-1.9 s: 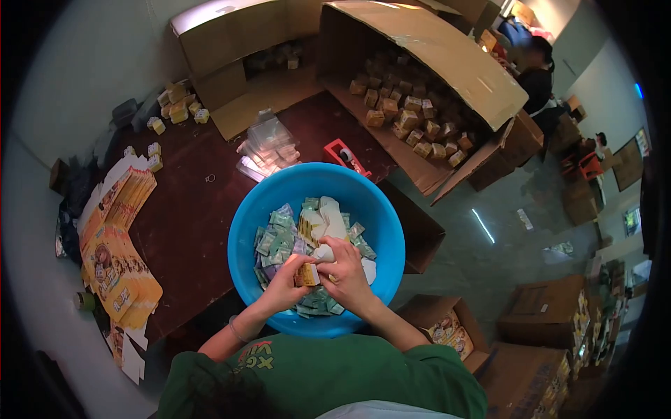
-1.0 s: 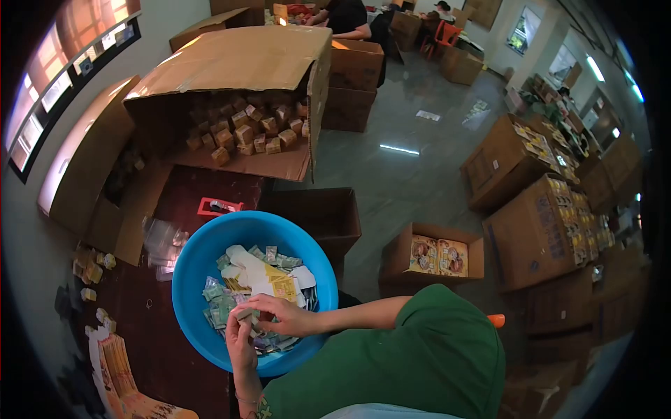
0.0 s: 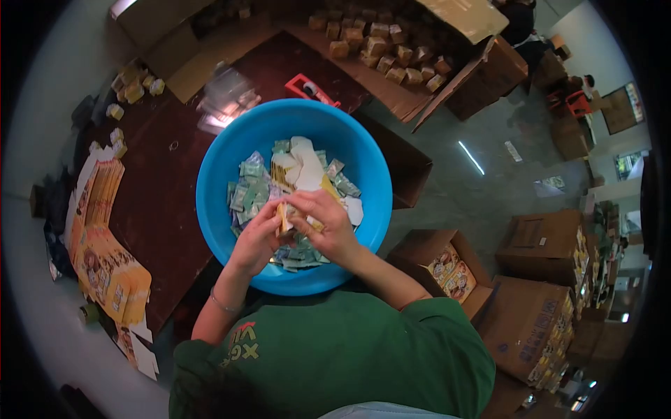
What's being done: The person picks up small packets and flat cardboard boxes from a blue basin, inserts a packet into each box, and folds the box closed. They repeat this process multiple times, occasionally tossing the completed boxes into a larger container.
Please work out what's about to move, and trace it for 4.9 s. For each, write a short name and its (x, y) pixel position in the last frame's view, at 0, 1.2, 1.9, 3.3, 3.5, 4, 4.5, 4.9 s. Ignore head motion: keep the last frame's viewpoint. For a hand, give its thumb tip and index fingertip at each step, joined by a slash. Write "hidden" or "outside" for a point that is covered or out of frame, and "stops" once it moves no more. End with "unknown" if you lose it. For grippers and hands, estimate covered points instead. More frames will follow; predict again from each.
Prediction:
small yellow cardboard box: (287, 218) (310, 174) hidden hidden hidden hidden hidden hidden
small yellow cardboard box: (329, 189) (329, 189) (319, 215) (297, 229) (297, 226) (281, 218) (284, 215) (298, 183)
left hand: (276, 215)/(288, 200) (277, 236)/(274, 206) (252, 386)/(264, 403) (308, 237)/(281, 182) (304, 235)/(302, 208) (284, 220)/(292, 202) (279, 227)/(290, 199) (273, 219)/(246, 183)
right hand: (293, 222)/(287, 197) (311, 211)/(304, 174) (322, 213)/(324, 197) (310, 218)/(302, 210) (303, 217)/(293, 210) (289, 231)/(280, 211) (302, 231)/(286, 220) (306, 207)/(320, 165)

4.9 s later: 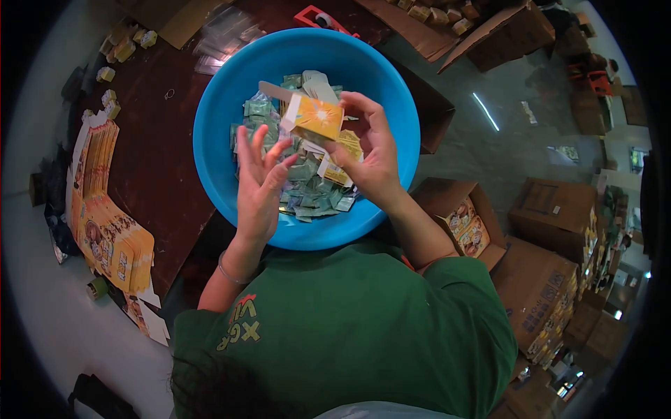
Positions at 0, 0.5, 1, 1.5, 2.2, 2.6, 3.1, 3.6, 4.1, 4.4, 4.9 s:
small yellow cardboard box: (315, 117) (252, 152) (280, 167) (275, 168) (281, 165) (280, 164) (279, 161) (282, 163) (296, 150) (377, 84) hidden
left hand: (283, 163)/(249, 122) (276, 166)/(260, 136) (284, 180)/(282, 142) (280, 161)/(284, 147) (278, 168)/(285, 148) (276, 167)/(286, 143) (275, 177)/(281, 132) (276, 167)/(289, 135) (272, 155)/(293, 135) (275, 157)/(290, 138) (289, 168)/(301, 148)
right hand: (324, 147)/(342, 97) (300, 178)/(302, 172) (287, 161)/(278, 154) (294, 167)/(275, 148) (284, 184)/(272, 153) (287, 176)/(276, 152) (290, 183)/(276, 159) (289, 190)/(280, 177) (302, 161)/(294, 142) (360, 87)/(360, 68) (339, 153)/(351, 142)

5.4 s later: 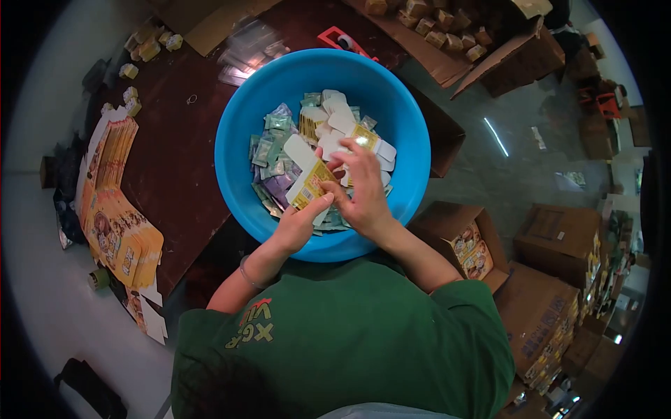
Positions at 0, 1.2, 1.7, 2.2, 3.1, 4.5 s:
small yellow cardboard box: (310, 183) (312, 189) (304, 182) (308, 179) (278, 171) (302, 182)
left hand: (331, 197)/(325, 157) (314, 192)/(322, 177) (298, 196)/(315, 162) (297, 188)/(316, 169) (303, 196)/(285, 160) (295, 179)/(302, 166)
right hand: (326, 182)/(332, 158) (324, 193)/(313, 177) (325, 198)/(305, 179) (320, 184)/(312, 169) (308, 211)/(309, 203) (313, 191)/(301, 169)

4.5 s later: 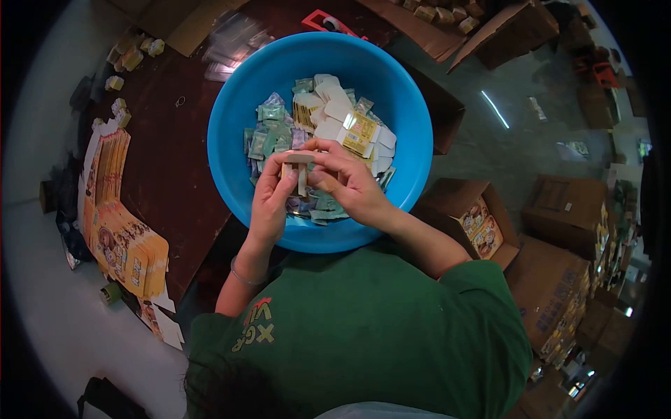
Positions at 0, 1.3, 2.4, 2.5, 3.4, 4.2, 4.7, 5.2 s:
small yellow cardboard box: (360, 134) (360, 134) (334, 154) (310, 180) (314, 187) (320, 191) (311, 182) (306, 180)
left hand: (292, 171)/(298, 156) (282, 173)/(287, 142) (313, 181)/(307, 148) (321, 188)/(317, 161) (331, 213)/(312, 137) (328, 210)/(307, 134) (309, 180)/(317, 163) (294, 185)/(310, 157)
right hand: (311, 182)/(296, 160) (298, 192)/(286, 167) (348, 131)/(350, 131) (319, 165)/(317, 156) (345, 162)/(340, 149) (321, 182)/(314, 171) (317, 179)/(304, 167) (316, 189)/(306, 169)

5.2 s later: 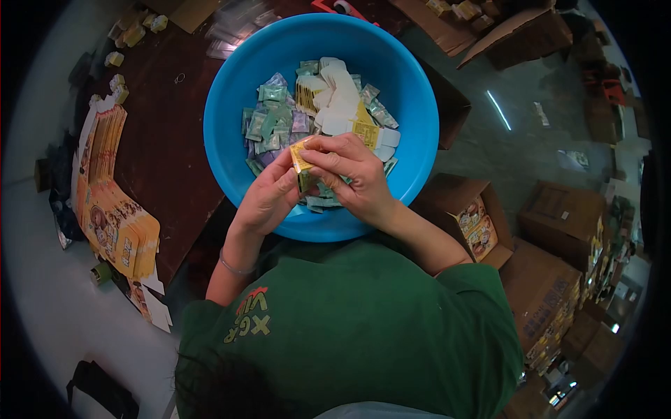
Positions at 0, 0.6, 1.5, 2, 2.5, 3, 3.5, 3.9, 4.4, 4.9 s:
small yellow cardboard box: (305, 166) (302, 173) (310, 159) (278, 149) (288, 157) (308, 162) (302, 167) (297, 158) (362, 78) hidden
small green packet: hidden hidden hidden hidden (340, 156) (310, 162) hidden hidden hidden hidden
left hand: (292, 169)/(311, 141) (289, 164)/(313, 145) (295, 157)/(315, 142) (282, 155)/(290, 121) (304, 175)/(293, 136) (316, 180)/(307, 139) (302, 160)/(309, 143) (287, 164)/(304, 132) (288, 154)/(295, 130) (288, 158)/(298, 134)
right hand: (315, 175)/(306, 153) (316, 195)/(302, 179) (321, 173)/(326, 164) (302, 196)/(312, 176) (348, 153)/(347, 145) (324, 158)/(313, 132) (310, 183)/(300, 159) (309, 178)/(293, 154) (353, 104)/(348, 64) (365, 132)/(370, 116)

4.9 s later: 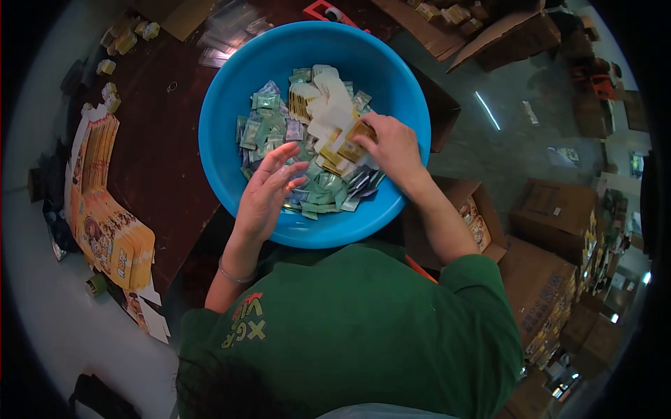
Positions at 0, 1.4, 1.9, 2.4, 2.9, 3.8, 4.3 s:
small yellow cardboard box: (353, 141) (217, 126) (258, 129) (258, 133) (252, 172) (276, 255) (295, 249)
left hand: (285, 166)/(293, 143) (232, 131)/(210, 113) (288, 118)/(242, 113) (265, 135)/(247, 106) (277, 189)/(258, 153) (305, 272)/(294, 221) (316, 257)/(267, 198)
right hand: (358, 139)/(363, 122) (397, 161)/(398, 161) (366, 139)/(370, 138) (373, 150)/(377, 152) (459, 19)/(446, 12) (326, 222)/(311, 194) (297, 238)/(288, 231)

